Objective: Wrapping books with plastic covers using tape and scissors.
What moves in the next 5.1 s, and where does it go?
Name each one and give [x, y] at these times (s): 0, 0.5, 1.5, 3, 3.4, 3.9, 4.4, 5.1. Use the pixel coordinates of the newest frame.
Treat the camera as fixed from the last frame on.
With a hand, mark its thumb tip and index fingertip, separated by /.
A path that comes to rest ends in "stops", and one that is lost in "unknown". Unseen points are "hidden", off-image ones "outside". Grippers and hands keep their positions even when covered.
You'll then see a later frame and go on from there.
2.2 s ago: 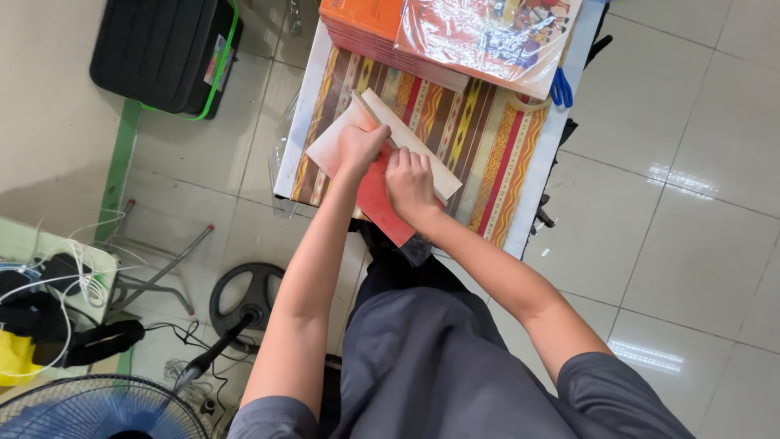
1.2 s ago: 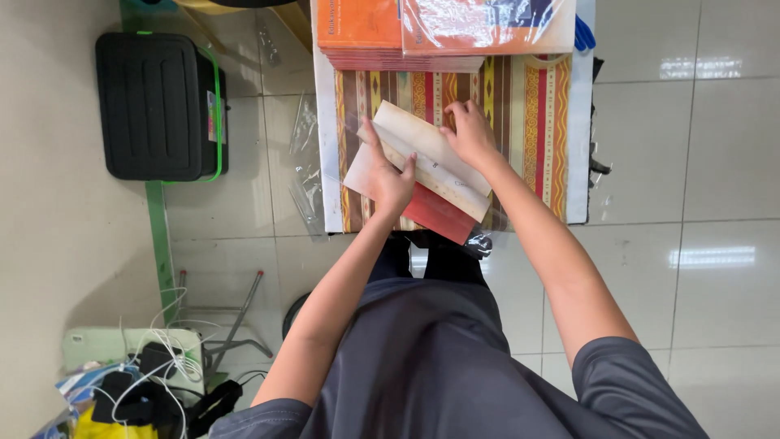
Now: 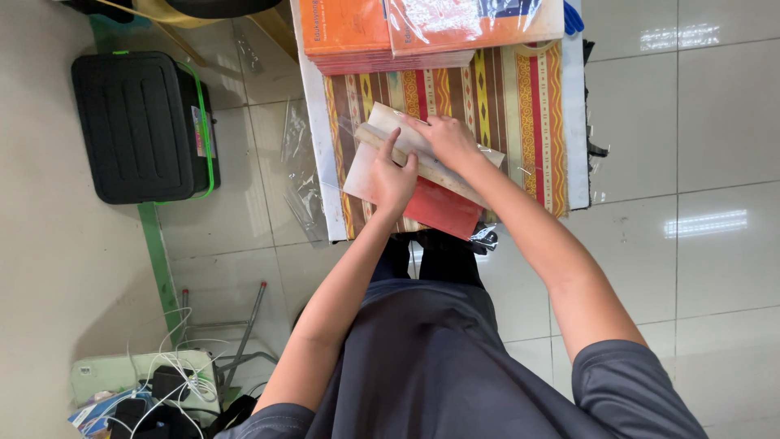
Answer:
left hand: [413, 149]/[397, 128] [417, 150]/[393, 128] [418, 150]/[391, 119] [401, 149]/[414, 118] stops
right hand: [427, 133]/[403, 120] [421, 137]/[391, 118] [426, 153]/[428, 138] [430, 153]/[444, 119] [430, 152]/[452, 129] [435, 148]/[457, 131] [501, 149]/[504, 152] [614, 193]/[616, 192]

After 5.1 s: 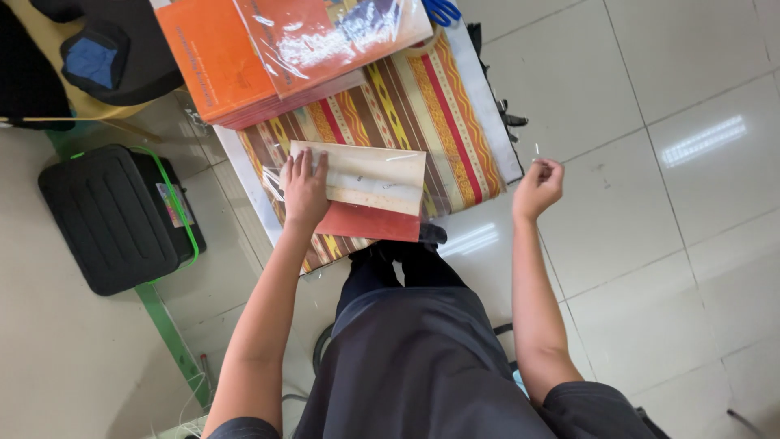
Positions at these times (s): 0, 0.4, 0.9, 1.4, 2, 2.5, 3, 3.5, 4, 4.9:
orange paperback book: [362, 191] [364, 190] [371, 191] [373, 190] [387, 183] [380, 178] [382, 171] [384, 172] stops
clear plastic cover sheet: [435, 198] [440, 199] [445, 199] [448, 192] [467, 175] [459, 169] [463, 166] stops
small piece of clear tape: [537, 152] [451, 145] [416, 152] [425, 149] [444, 134] hidden hidden hidden hidden hidden
small piece of clear tape: hidden hidden hidden hidden hidden hidden [507, 169] [515, 154] [365, 132] [368, 140]
left hand: [318, 186]/[324, 153] [323, 185]/[328, 152] [329, 185]/[332, 152] [333, 179]/[332, 155] [344, 177]/[340, 150] [337, 177]/[334, 147] [342, 174]/[339, 144] [340, 174]/[339, 146] [351, 173]/[344, 147] [355, 171]/[346, 146]
right hand: [537, 162]/[538, 160] [453, 147]/[452, 143] [413, 154]/[421, 147] [421, 154]/[427, 146] [442, 135]/[448, 124] [525, 168]/[530, 169] [507, 168]/[508, 167] [507, 163]/[511, 158] [372, 132]/[374, 122] [368, 140]/[384, 130]

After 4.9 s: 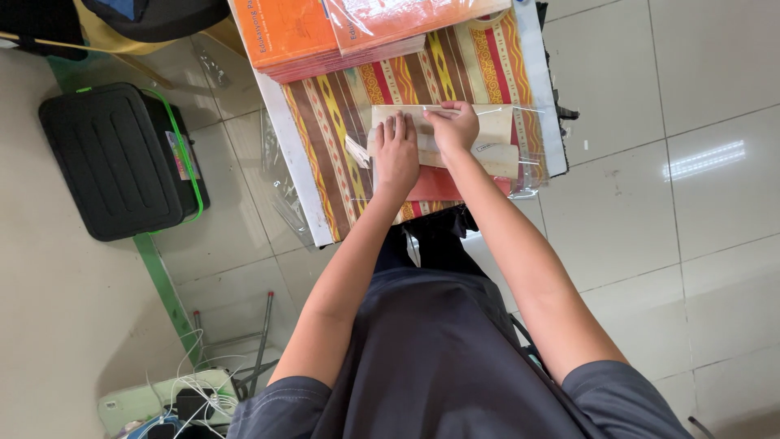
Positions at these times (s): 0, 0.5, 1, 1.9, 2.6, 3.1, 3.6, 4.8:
left hand: [408, 142]/[404, 114] [416, 172]/[406, 113] [414, 169]/[418, 105] [414, 167]/[420, 110] [412, 167]/[416, 118] [412, 167]/[416, 117] stops
right hand: [426, 111]/[444, 104] [425, 113]/[447, 110] [429, 114]/[447, 110] [428, 116]/[446, 114] [433, 115]/[446, 115] [451, 112]/[452, 117] [461, 113]/[464, 118] [452, 113]/[483, 121]

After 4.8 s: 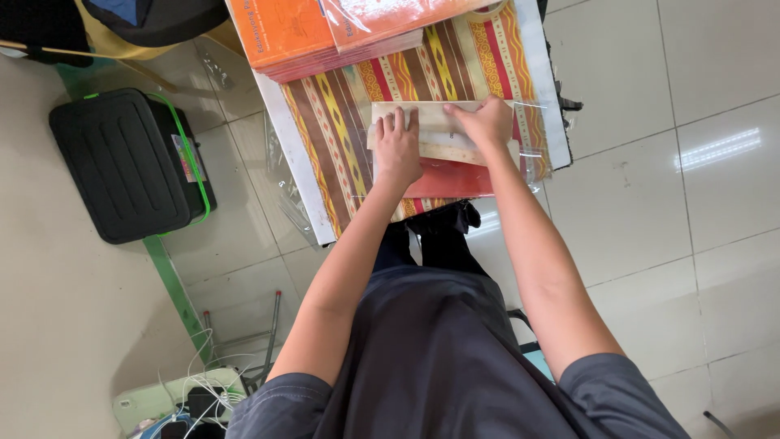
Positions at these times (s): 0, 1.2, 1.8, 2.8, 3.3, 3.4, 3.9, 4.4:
orange paperback book: [444, 149] [440, 145] [431, 150] [427, 120] [429, 112] [429, 113] [429, 122] [425, 137]
clear plastic cover sheet: [530, 146] [520, 142] [519, 155] [408, 176] [418, 187] [419, 190] [421, 202] [416, 215]
left hand: [411, 163]/[411, 108] [413, 116]/[404, 87] [405, 127]/[411, 95] [426, 113]/[412, 110] [431, 86]/[432, 87] [428, 88]/[434, 85] [410, 96]/[412, 94] [389, 114]/[394, 120]
right hand: [446, 109]/[478, 117] [435, 126]/[437, 94] [436, 126]/[435, 105] [435, 65]/[439, 80] [447, 85]/[442, 92] [446, 87]/[438, 94] [421, 100]/[415, 111] [437, 133]/[478, 95]

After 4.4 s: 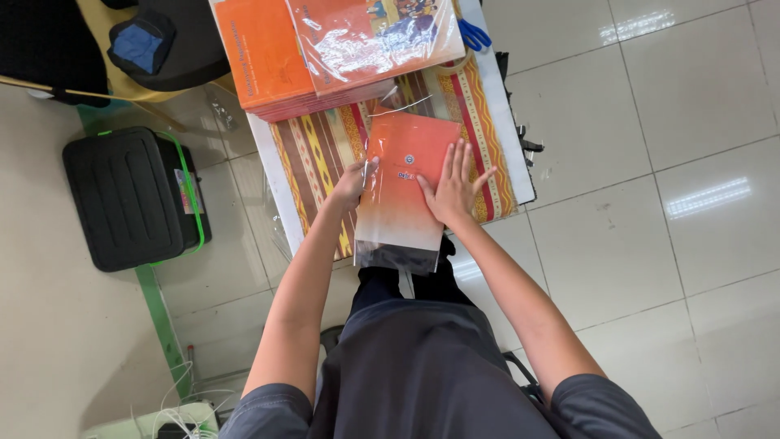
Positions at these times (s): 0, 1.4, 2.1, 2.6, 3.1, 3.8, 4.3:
orange paperback book: [408, 179] [387, 182] [403, 142] [425, 149] [458, 179] [411, 200] [410, 202]
clear plastic cover sheet: [400, 252] [462, 188] [487, 129] [490, 105] [459, 99] [487, 195] [485, 199]
left hand: [375, 158]/[381, 163] [381, 157]/[386, 137] [402, 176]/[404, 163] [449, 190]/[446, 189] [424, 189]/[427, 183] [394, 180]/[393, 152] [396, 188]/[398, 152]
right hand: [419, 175]/[456, 143] [412, 147]/[410, 132] [441, 173]/[442, 165] [462, 166]/[463, 149] [496, 168]/[488, 159] [401, 160]/[402, 150] [408, 153]/[401, 147]

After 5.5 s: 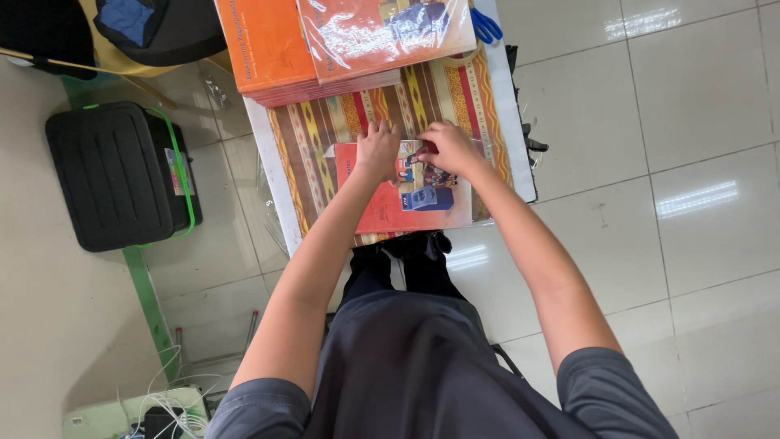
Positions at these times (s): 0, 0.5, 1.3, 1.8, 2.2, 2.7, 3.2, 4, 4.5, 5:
clear plastic cover sheet: [483, 183] [475, 168] [474, 198] [472, 185] [473, 179] [473, 178] [475, 177] [476, 191] [479, 192] [494, 185]
left hand: [393, 186]/[390, 132] [392, 188]/[387, 133] [390, 183]/[389, 170] [390, 182]/[392, 173] [387, 181]/[390, 171] [387, 173]/[383, 170] [381, 172]/[385, 147] [382, 173]/[388, 156] [385, 168]/[388, 157] [403, 161]/[391, 166]
right hand: [417, 162]/[419, 139] [416, 162]/[416, 147] [415, 138]/[412, 135] [403, 154]/[403, 146] [407, 155]/[406, 156] [408, 161]/[400, 160] [405, 160]/[399, 157] [438, 147]/[440, 144] [443, 154]/[444, 148] [469, 145]/[469, 132]

